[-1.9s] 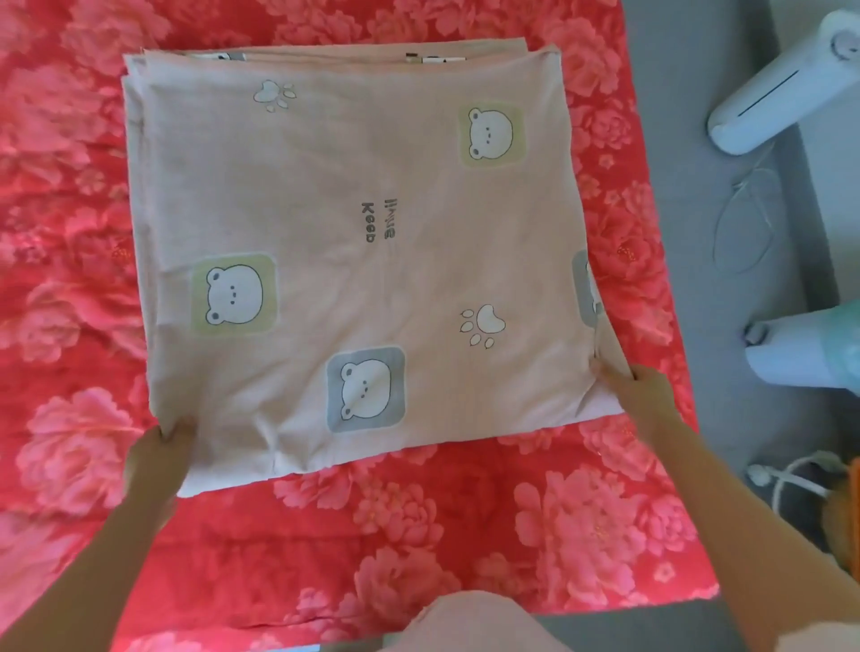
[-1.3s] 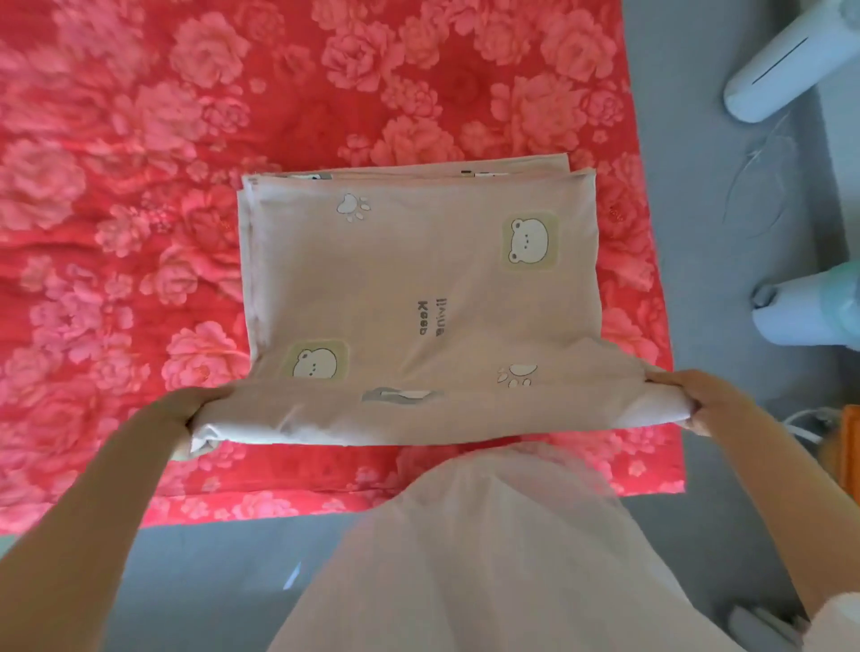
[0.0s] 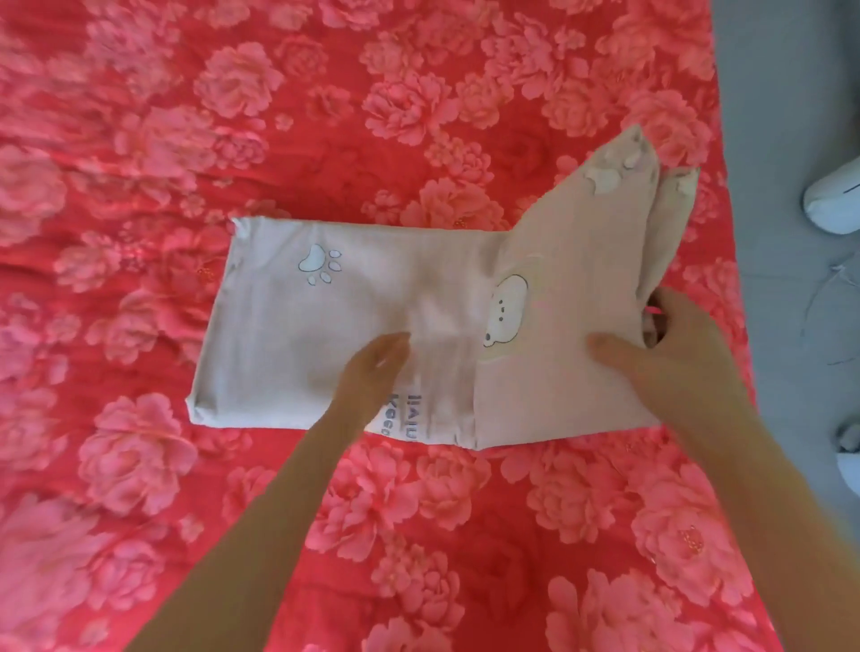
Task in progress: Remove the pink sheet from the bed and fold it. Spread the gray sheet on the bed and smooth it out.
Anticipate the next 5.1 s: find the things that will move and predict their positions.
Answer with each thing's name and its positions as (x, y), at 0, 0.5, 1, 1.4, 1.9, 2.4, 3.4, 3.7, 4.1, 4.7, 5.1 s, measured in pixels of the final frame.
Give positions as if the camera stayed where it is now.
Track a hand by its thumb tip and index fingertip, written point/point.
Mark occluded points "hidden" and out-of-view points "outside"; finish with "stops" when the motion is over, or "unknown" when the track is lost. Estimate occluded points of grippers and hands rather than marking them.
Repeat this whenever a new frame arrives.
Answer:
pink sheet with bear print: (437, 329) (319, 319) (292, 326) (292, 390) outside hidden outside outside outside outside hidden
left hand: (406, 341)/(411, 331) (249, 324)/(252, 355) (220, 341)/(191, 359) (196, 342)/(226, 384) (598, 564)/(537, 613) unknown
right hand: (592, 333)/(613, 301) (296, 422)/(271, 397) (374, 328)/(428, 306) (406, 379)/(444, 368) outside unknown

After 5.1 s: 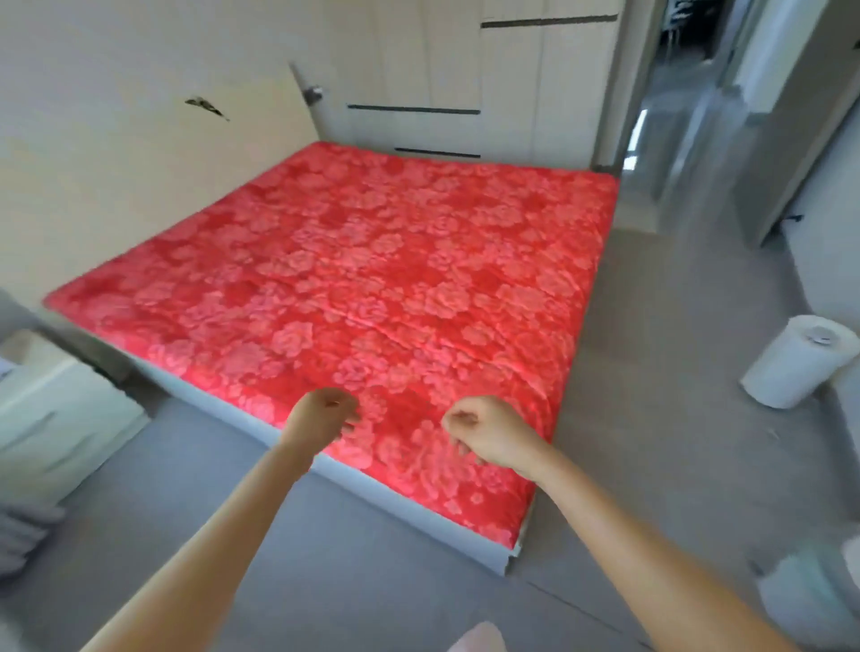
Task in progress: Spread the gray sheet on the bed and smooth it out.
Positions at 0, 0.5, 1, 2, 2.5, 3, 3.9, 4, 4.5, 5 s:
light gray sheet: hidden outside outside outside outside outside (146, 263) (164, 259) (249, 243) (321, 302)
left hand: (352, 406)/(361, 413) outside outside outside outside outside (157, 267)/(161, 264) (176, 263)/(182, 262) (266, 220)/(259, 218) (373, 262)/(366, 272)
right hand: (450, 423)/(451, 442) (65, 410)/(70, 417) outside outside outside outside (148, 234)/(161, 243) (168, 233)/(175, 240) (270, 250)/(252, 257) (357, 296)/(333, 300)

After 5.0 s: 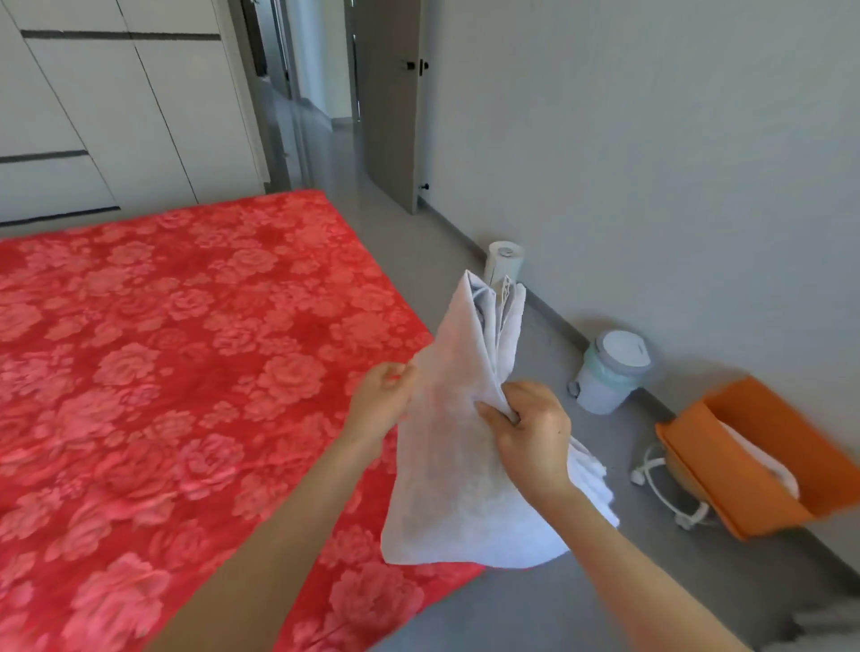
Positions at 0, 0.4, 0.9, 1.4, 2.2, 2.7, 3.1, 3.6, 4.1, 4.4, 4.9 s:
light gray sheet: (470, 444) (616, 435) (656, 330) (627, 274) (454, 209) (415, 211) (392, 203) (370, 236) (266, 259) (292, 326) (273, 377)
left hand: (418, 361)/(416, 378) (620, 324)/(604, 343) (624, 259)/(629, 255) (581, 228)/(577, 220) (421, 163)/(420, 144) (367, 160)/(358, 156) (380, 220)/(388, 216) (392, 309)/(397, 304) (164, 256)/(121, 257) (334, 383)/(336, 407) (379, 393)/(391, 389)
right hand: (477, 404)/(509, 424) (617, 375)/(627, 391) (658, 295)/(664, 299) (626, 241)/(627, 242) (448, 160)/(425, 151) (352, 152)/(357, 149) (323, 144)/(329, 145) (295, 175)/(302, 168) (138, 143)/(107, 120) (279, 293)/(257, 296) (359, 319)/(337, 313)

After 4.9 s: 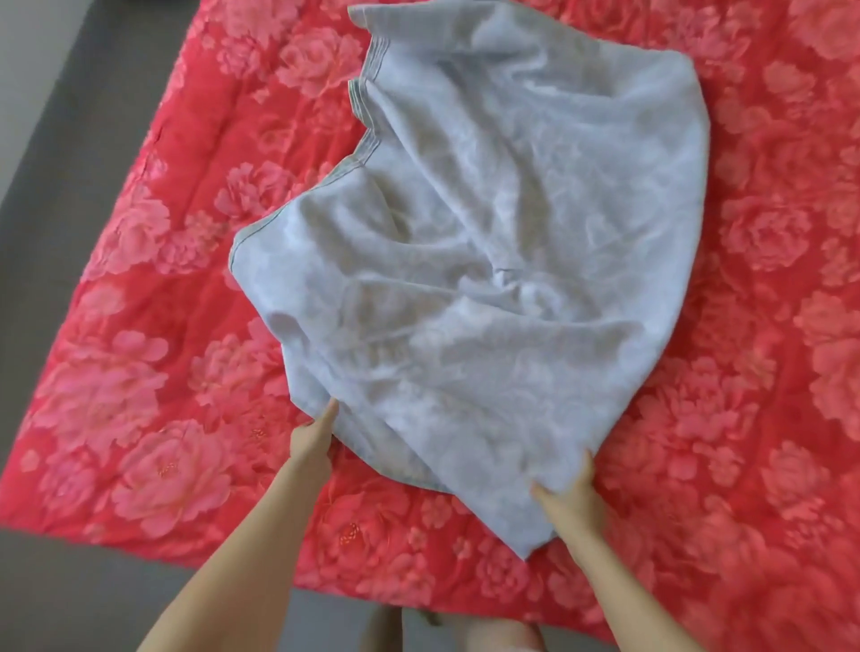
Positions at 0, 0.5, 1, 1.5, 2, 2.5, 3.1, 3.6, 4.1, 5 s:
light gray sheet: (484, 269) (495, 297) (491, 340) (505, 340) (494, 394) (470, 490) outside outside outside (634, 318)
left hand: (348, 406)/(340, 428) (393, 489)/(374, 502) (346, 495)/(363, 467) (406, 535)/(403, 445) (345, 520)/(353, 499) outside/(2, 574) outside/(696, 379) outside outside (608, 409)/(544, 358)
right hand: (532, 483)/(583, 454) (516, 479)/(530, 440) (401, 526)/(346, 498) (395, 460)/(404, 436) (350, 504)/(274, 546) unknown

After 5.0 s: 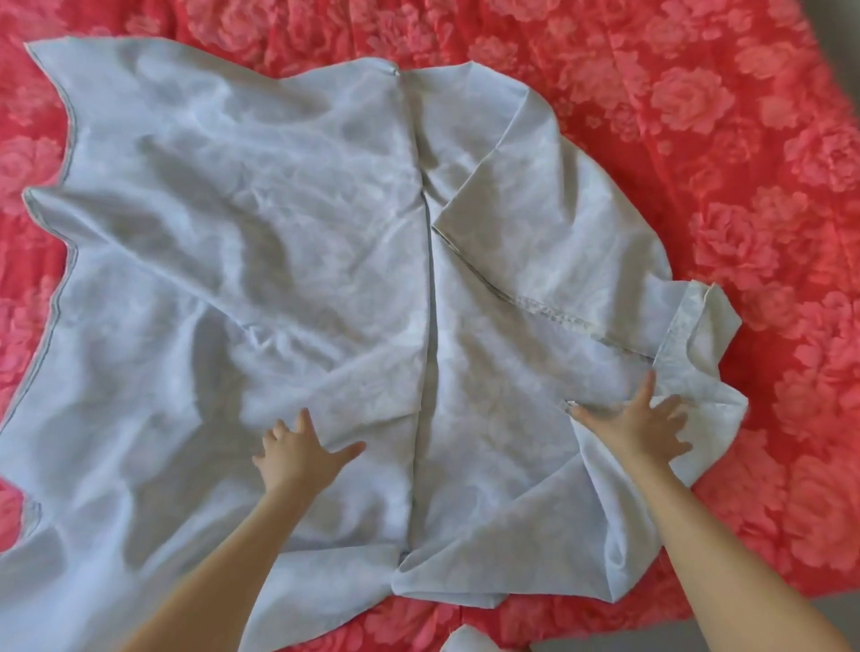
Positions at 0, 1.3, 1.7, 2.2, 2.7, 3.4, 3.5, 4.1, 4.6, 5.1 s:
light gray sheet: (376, 336) (380, 367) (418, 474) (663, 586) outside outside outside outside (829, 405) (715, 374)
left hand: (362, 438)/(299, 405) (372, 461)/(355, 422) (783, 577)/(715, 443) outside unknown
right hand: (563, 404)/(649, 370) (762, 501)/(787, 460) (816, 547)/(856, 532) outside outside outside outside outside outside (742, 288)/(718, 276)

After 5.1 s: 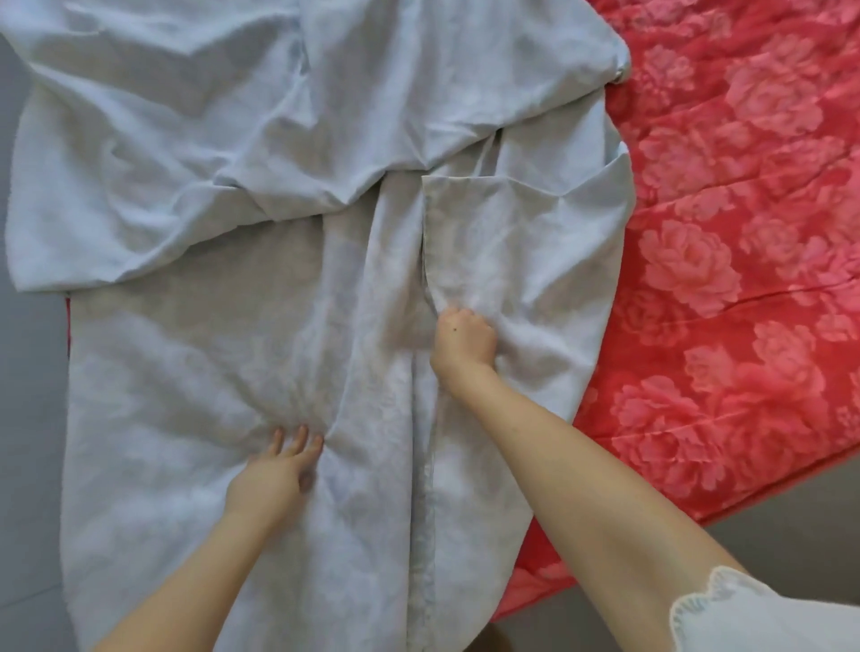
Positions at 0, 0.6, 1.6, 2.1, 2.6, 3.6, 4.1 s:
light gray sheet: (322, 269) (470, 293) (541, 345) (566, 331) (500, 353) (189, 420) (155, 481)
left hand: (306, 469)/(322, 427) (382, 460)/(377, 455) (505, 530)/(505, 481) (599, 525)/(607, 482) outside outside outside
right hand: (450, 335)/(461, 310) outside outside/(853, 429) outside (563, 513)/(536, 476) (82, 612)/(59, 617) outside

